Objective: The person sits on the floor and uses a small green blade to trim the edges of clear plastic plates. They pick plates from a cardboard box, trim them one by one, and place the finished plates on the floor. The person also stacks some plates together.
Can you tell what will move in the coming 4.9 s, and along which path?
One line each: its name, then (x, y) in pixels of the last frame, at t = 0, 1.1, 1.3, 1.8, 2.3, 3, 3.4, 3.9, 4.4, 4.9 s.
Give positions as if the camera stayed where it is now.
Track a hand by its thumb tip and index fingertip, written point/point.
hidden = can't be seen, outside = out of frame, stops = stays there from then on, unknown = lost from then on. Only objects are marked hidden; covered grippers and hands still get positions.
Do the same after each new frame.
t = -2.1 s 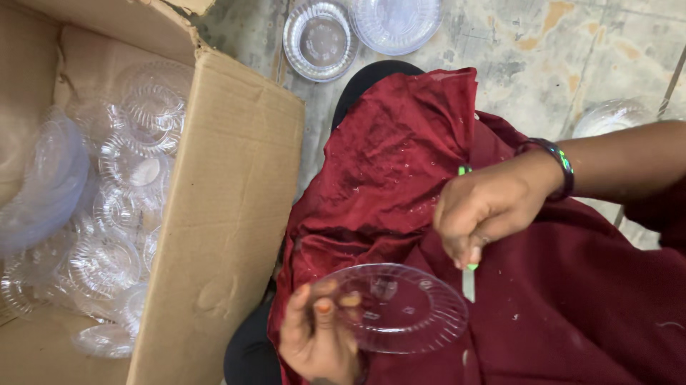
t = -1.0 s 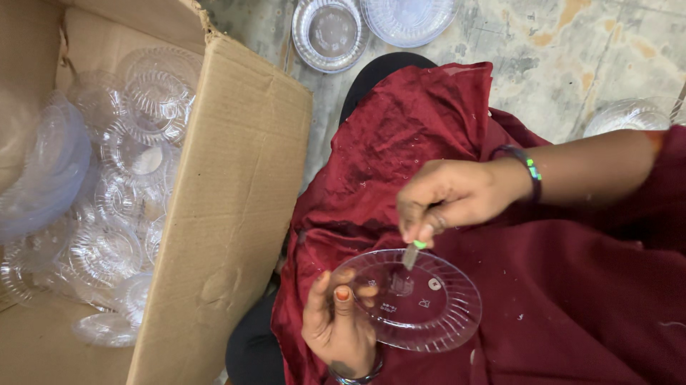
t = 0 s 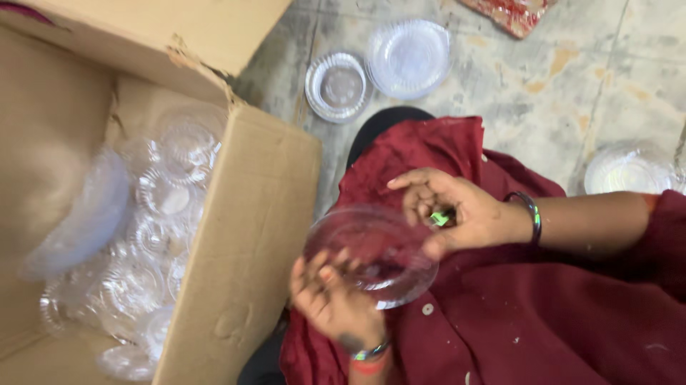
small green blade: (439, 219) (427, 50) (428, 59) (429, 66) (409, 93) (315, 305) (307, 370) (335, 383) (339, 363) (302, 372)
clear plastic plate: (371, 257) (397, 36) (397, 36) (397, 36) hidden hidden hidden hidden hidden hidden
clear plastic plate: hidden (312, 48) (318, 56) (307, 43) (337, 119) (279, 357) (233, 383) (224, 384) outside outside
left hand: (324, 272)/(296, 262) (297, 59)/(283, 35) (298, 56)/(290, 48) (291, 30)/(288, 18) (288, 148)/(272, 135) (233, 355)/(225, 318) outside/(164, 361) outside outside/(183, 380) outside
right hand: (426, 238)/(406, 210) (410, 48)/(410, 31) (411, 53)/(410, 43) (409, 65)/(407, 52) (382, 86)/(374, 66) (285, 303)/(268, 298) (294, 364)/(252, 323) (327, 380)/(287, 346) (324, 358)/(288, 339) (301, 373)/(300, 363)

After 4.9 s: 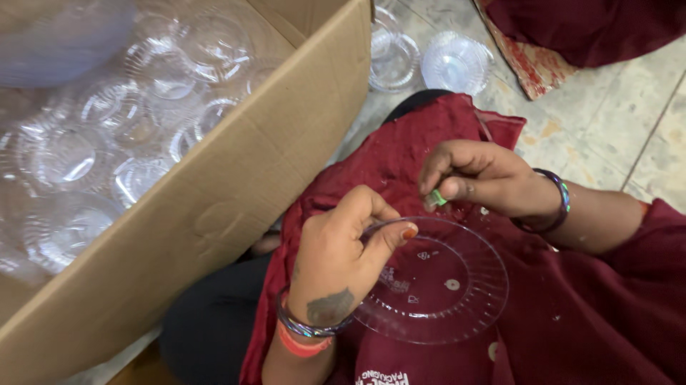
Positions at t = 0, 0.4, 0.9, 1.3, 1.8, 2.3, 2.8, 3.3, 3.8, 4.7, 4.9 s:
small green blade: (438, 196) (423, 195) (440, 178) (416, 181) (456, 194) (447, 189) (484, 173) (488, 186) (496, 175) (495, 219) (515, 149)
clear plastic plate: (427, 280) (434, 282) (433, 263) (428, 268) (436, 276) (434, 271) (428, 257) (419, 260) (417, 259) (380, 193) (436, 162)
left hand: (406, 223)/(388, 223) (415, 227)/(391, 222) (393, 219)/(382, 215) (393, 216)/(393, 216) (416, 216)/(418, 216) (407, 211)/(412, 209) (399, 196)/(407, 196) (395, 190)/(402, 194) (396, 190)/(399, 196) (345, 150)/(349, 150) (406, 136)/(402, 125)
right hand: (447, 190)/(432, 191) (420, 204)/(413, 208) (439, 170)/(430, 183) (413, 185)/(411, 193) (463, 198)/(471, 194) (454, 187)/(450, 188) (492, 178)/(486, 182) (496, 194)/(494, 196) (506, 203)/(493, 201) (507, 228)/(497, 217) (488, 159)/(498, 129)

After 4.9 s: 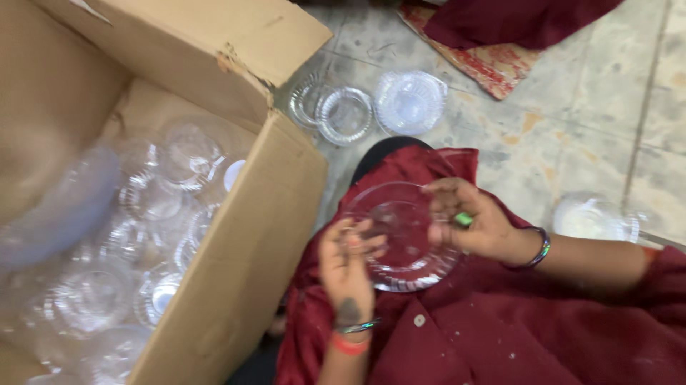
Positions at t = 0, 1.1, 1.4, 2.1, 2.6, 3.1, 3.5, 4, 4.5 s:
small green blade: (462, 219) (455, 80) (468, 98) (388, 281) (413, 265) (409, 276) (486, 120) (474, 88) (449, 91)
clear plastic plate: (400, 235) (414, 85) (414, 85) hidden hidden hidden hidden hidden hidden
clear plastic plate: (312, 101) (337, 52) (401, 107) (285, 279) (330, 273) (308, 271) (419, 85) (413, 85) (413, 85)
clear plastic plate: hidden hidden hidden (329, 105) (329, 105) (329, 105) (329, 105) (339, 76) (391, 94)
left hand: (353, 236)/(350, 220) (325, 70)/(319, 62) (372, 129)/(351, 120) (246, 314)/(215, 298) (283, 312)/(243, 292) (262, 312)/(222, 300) (324, 243)/(296, 223) (335, 76)/(341, 82) (384, 128)/(356, 119)
right hand: (439, 236)/(441, 202) (436, 75)/(447, 55) (448, 93)/(457, 68) (354, 287)/(338, 260) (383, 261)/(375, 220) (377, 280)/(370, 248) (462, 101)/(467, 77) (454, 85)/(465, 70) (432, 87)/(428, 71)

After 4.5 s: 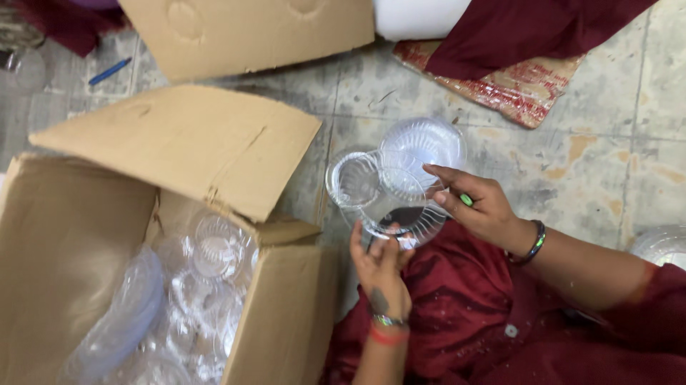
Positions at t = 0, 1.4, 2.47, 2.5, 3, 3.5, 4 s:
small green blade: (464, 198) outside outside outside outside outside outside
clear plastic plate: (392, 203) outside outside outside outside outside outside
left hand: (392, 241)/(360, 224) outside outside outside outside outside outside
right hand: (441, 196)/(433, 173) outside outside outside outside outside outside

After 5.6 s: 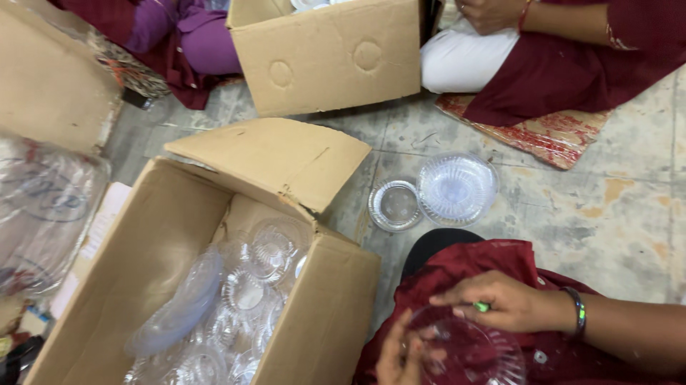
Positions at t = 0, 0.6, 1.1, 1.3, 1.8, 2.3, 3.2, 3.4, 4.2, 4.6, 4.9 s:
small green blade: (480, 307) (491, 237) (504, 215) (502, 218) (466, 212) (459, 211) (458, 210) (473, 218) (478, 223) stops
clear plastic plate: (464, 351) (455, 252) (455, 235) (458, 238) (447, 243) (442, 251) (438, 253) (446, 265) stops
left hand: (418, 340)/(405, 314) (420, 237)/(416, 228) (419, 224)/(419, 210) (419, 227)/(419, 214) (413, 245)/(404, 235) (407, 250)/(392, 239) (401, 250)/(391, 238) (406, 264)/(398, 252) (404, 269)/(395, 256) stops
right hand: (459, 315)/(439, 302) (465, 224)/(454, 212) (467, 209)/(456, 199) (466, 213)/(457, 204) (444, 218)/(433, 210) (439, 222)/(438, 216) (435, 221)/(436, 215) (447, 234)/(453, 225) (442, 235)/(443, 226) stops

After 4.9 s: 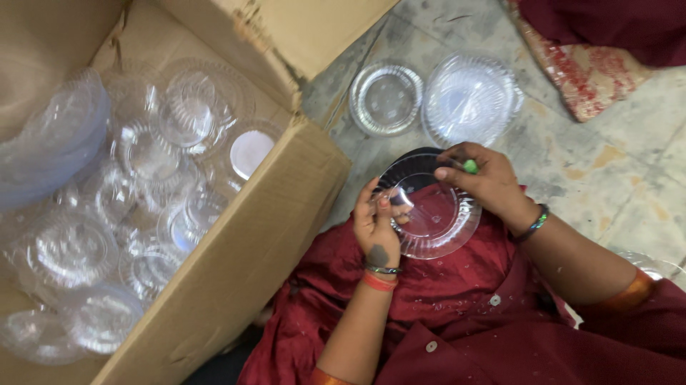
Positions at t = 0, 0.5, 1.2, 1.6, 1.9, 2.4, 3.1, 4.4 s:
small green blade: (468, 166) (591, 164) (553, 124) (553, 154) stops
clear plastic plate: (427, 205) (522, 138) (453, 110) hidden hidden hidden hidden hidden
stack of clear plastic plates: (471, 102) (471, 102) (451, 114) (455, 109) (460, 105) (492, 139) (328, 320) (364, 354)
left hand: (381, 197)/(375, 178) (379, 169)/(358, 145) (422, 101)/(407, 108) (432, 99)/(411, 112) (445, 94)/(419, 109) (474, 169)/(422, 120) (318, 321)/(276, 287) (374, 366)/(340, 323)
right hand: (441, 174)/(442, 161) (582, 132)/(583, 130) (522, 116)/(543, 111) (496, 79)/(496, 71) (484, 75)/(497, 65) (536, 124)/(540, 74) (334, 312)/(322, 267) (404, 382)/(387, 355)

